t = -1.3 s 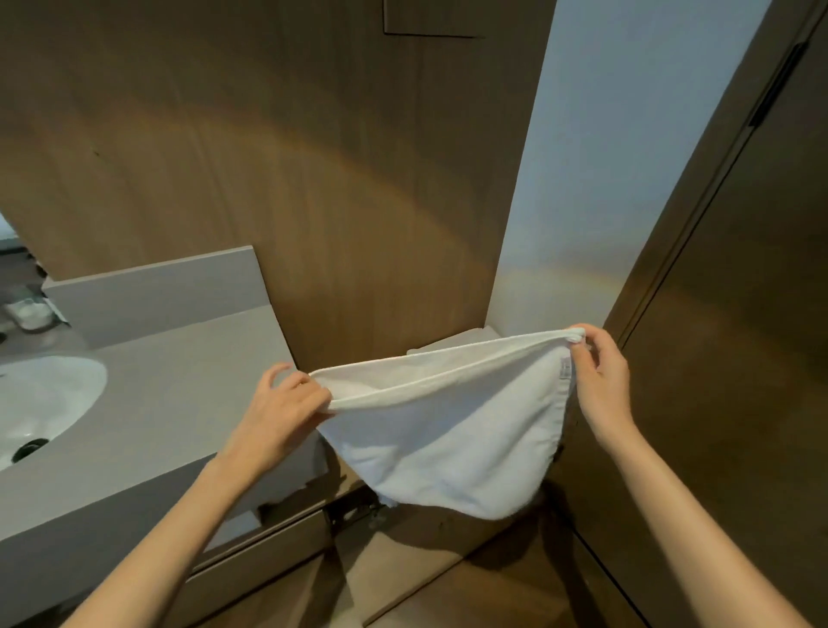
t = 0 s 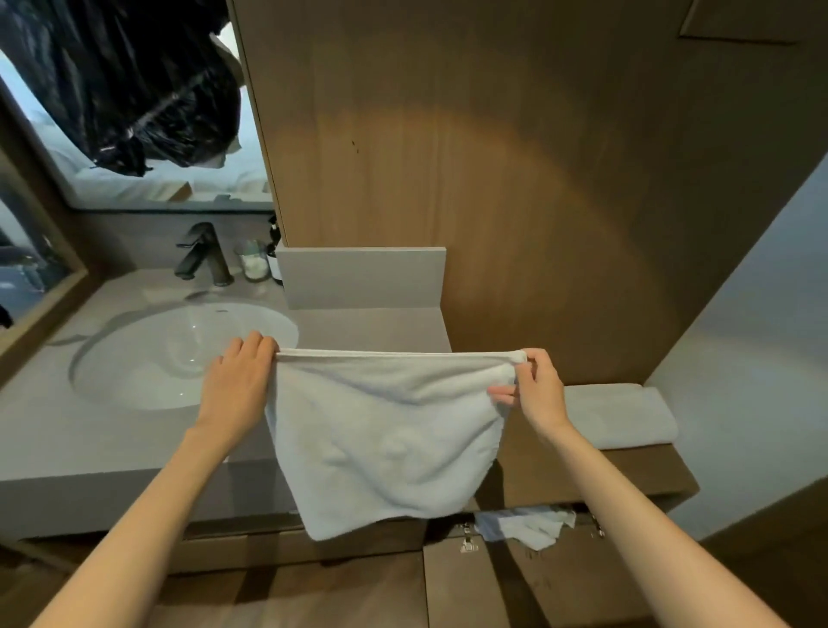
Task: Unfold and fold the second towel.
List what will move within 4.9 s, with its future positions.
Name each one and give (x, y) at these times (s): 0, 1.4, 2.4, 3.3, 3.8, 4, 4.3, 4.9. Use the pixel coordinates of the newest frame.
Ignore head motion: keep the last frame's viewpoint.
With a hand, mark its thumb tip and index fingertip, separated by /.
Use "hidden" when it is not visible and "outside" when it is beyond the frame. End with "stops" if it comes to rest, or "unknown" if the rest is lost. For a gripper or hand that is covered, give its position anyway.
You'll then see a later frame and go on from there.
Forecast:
white hand towel with label: (388, 434) (373, 377) (371, 378) (370, 387) (368, 384) (364, 383) stops
left hand: (246, 383)/(263, 363) (279, 313)/(289, 308) (323, 325)/(317, 314) (316, 365)/(310, 347) (329, 378)/(325, 357) (323, 369)/(321, 351) (338, 397)/(336, 374) (305, 396)/(306, 374)
right hand: (522, 358)/(513, 358) (444, 307)/(444, 309) (405, 323)/(407, 313) (412, 350)/(417, 338) (391, 378)/(395, 361) (383, 377)/(387, 360) (363, 396)/(364, 374) (450, 413)/(476, 395)

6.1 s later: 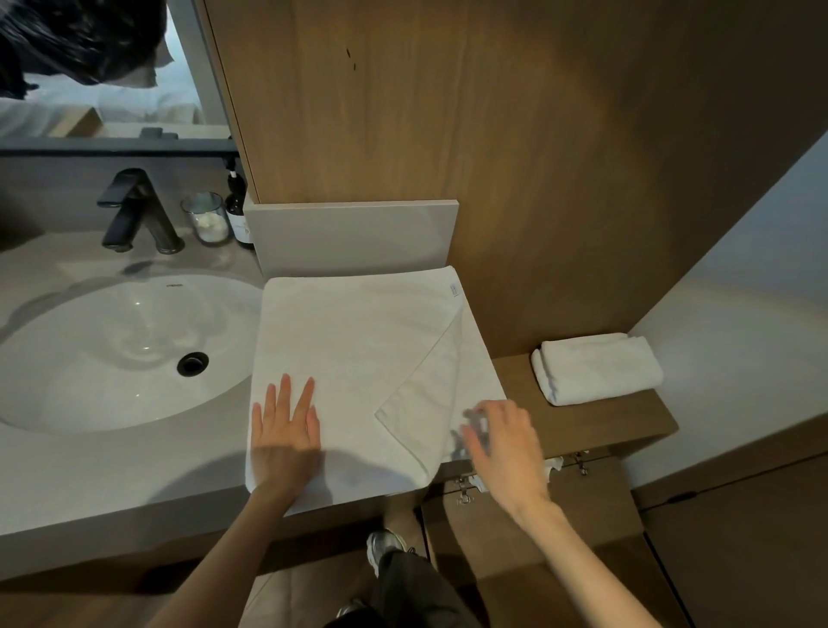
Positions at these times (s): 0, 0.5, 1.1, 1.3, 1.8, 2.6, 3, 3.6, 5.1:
white hand towel with label: (369, 382) (371, 383) (378, 379) (378, 375) (375, 374) (375, 376) (375, 384) (382, 392) (388, 389)
left hand: (307, 417)/(301, 393) (307, 418)/(301, 390) (306, 417)/(304, 387) (312, 416)/(307, 382) (321, 435)/(315, 396) (304, 375)/(310, 355) (326, 385)/(324, 388) (357, 401)/(358, 393) (271, 385)/(263, 404)
right hand: (464, 422)/(471, 407) (448, 431)/(441, 396) (357, 425)/(351, 394) (359, 456)/(357, 402) (451, 455)/(445, 388) (433, 366)/(433, 349) (423, 340)/(415, 329) (377, 339)/(354, 329) (460, 324)/(468, 331)

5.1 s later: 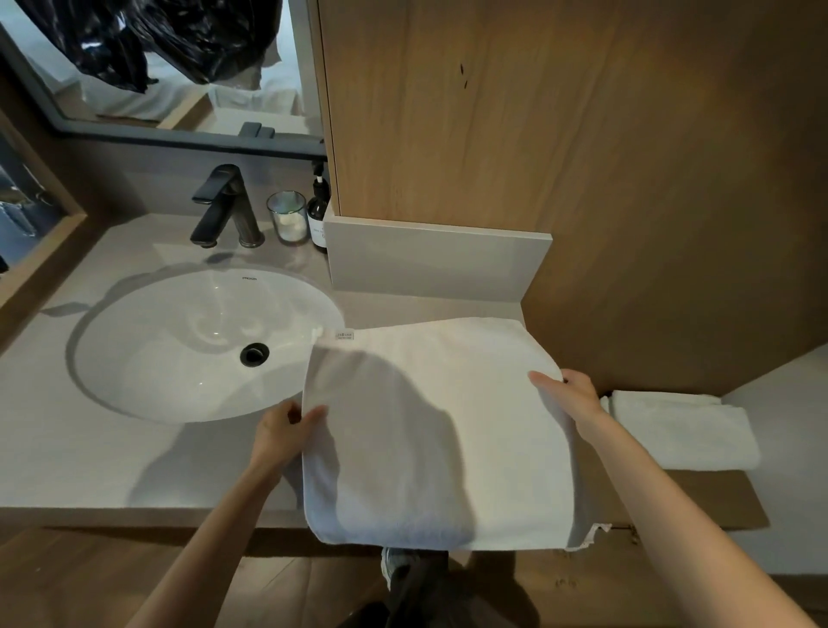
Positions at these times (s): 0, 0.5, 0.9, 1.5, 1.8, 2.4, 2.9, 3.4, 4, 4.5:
white hand towel with label: (440, 434) (411, 467) (393, 497) (471, 621) (476, 610) (448, 377) (426, 417) stops
left hand: (321, 406)/(311, 424) (279, 383)/(274, 392) (264, 405)/(272, 396) (281, 547)/(288, 524) (266, 509)/(262, 488) (270, 362)/(278, 346) (294, 424)/(288, 416) (282, 407)/(278, 438) (289, 410)/(278, 432) (385, 438)/(385, 410)
right hand: (531, 375)/(538, 383) (557, 419)/(580, 393) (554, 490)/(558, 457) (662, 614)/(668, 590) (704, 563)/(708, 549) (605, 405)/(617, 397) (548, 447)/(564, 445) (540, 458)/(553, 464) (554, 462)/(577, 446) (451, 446)/(450, 413)

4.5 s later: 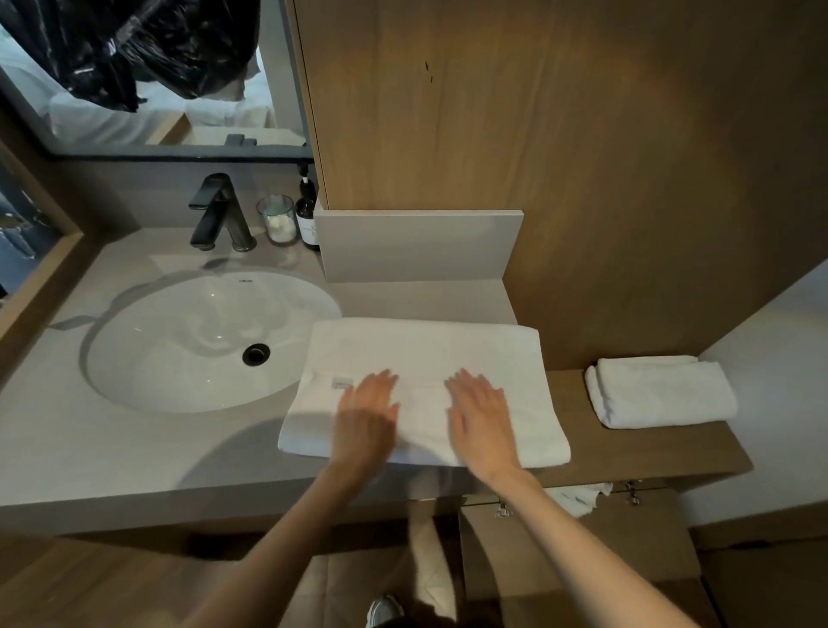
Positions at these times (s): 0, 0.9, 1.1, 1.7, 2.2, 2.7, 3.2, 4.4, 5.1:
white hand towel with label: (424, 388) (421, 398) (423, 395) (427, 357) (428, 351) (422, 349) (425, 354) (421, 338) (515, 246)
left hand: (390, 405)/(388, 381) (357, 480)/(354, 419) (336, 467)/(343, 422) (311, 332)/(297, 349) (319, 316)/(312, 325) (346, 315)/(339, 300) (409, 347)/(403, 321) (340, 282)/(330, 270) (532, 135)/(568, 77)
right hand: (451, 405)/(447, 377) (517, 470)/(491, 417) (530, 452)/(496, 417) (542, 348)/(552, 352) (533, 329)/(539, 338) (502, 335)/(500, 311) (434, 345)/(438, 321) (498, 345)/(499, 321) (562, 164)/(556, 152)

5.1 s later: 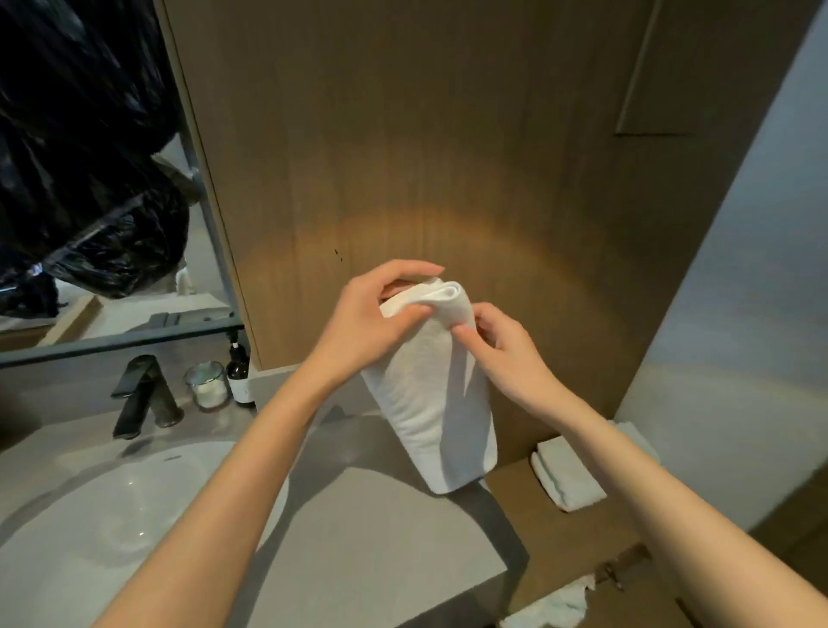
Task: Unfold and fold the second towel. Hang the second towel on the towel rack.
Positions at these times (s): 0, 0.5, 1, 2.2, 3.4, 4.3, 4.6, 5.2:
white hand towel with label: (433, 388) (752, 409) outside outside outside outside outside outside
left hand: (425, 312)/(438, 277) (724, 184)/(716, 107) outside outside outside outside outside outside
right hand: (451, 324)/(445, 314) (749, 231)/(731, 244) outside outside outside outside outside outside

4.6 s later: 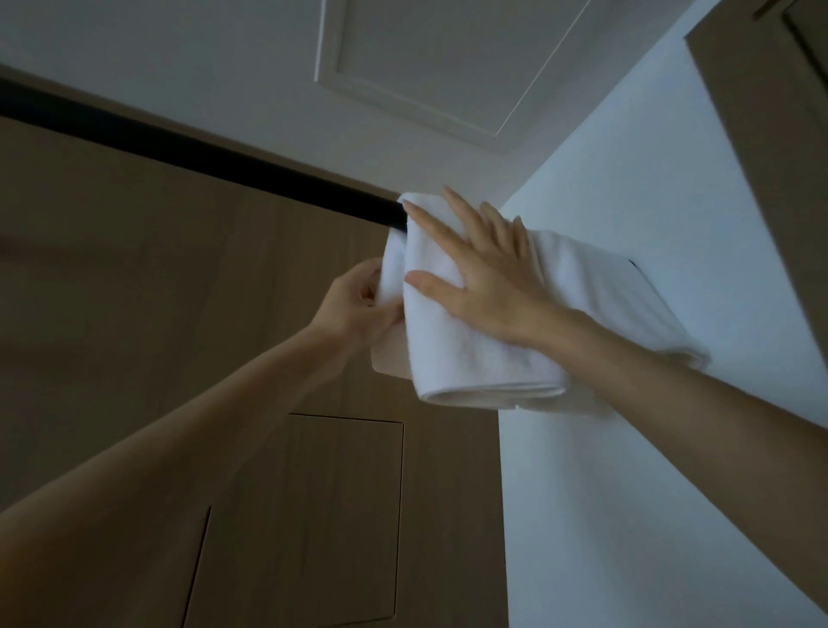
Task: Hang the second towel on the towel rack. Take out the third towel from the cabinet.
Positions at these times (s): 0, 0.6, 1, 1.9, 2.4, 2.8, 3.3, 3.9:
white hand towel with label: (466, 317) (467, 306) (495, 303) (484, 276) (484, 276) hidden hidden hidden
left hand: (414, 294)/(403, 265) (460, 338)/(445, 311) (479, 353)/(468, 320) (346, 467)/(353, 365) unknown
right hand: (413, 272)/(413, 199) (438, 238)/(426, 193) (482, 255)/(483, 208) (526, 453)/(501, 358) unknown

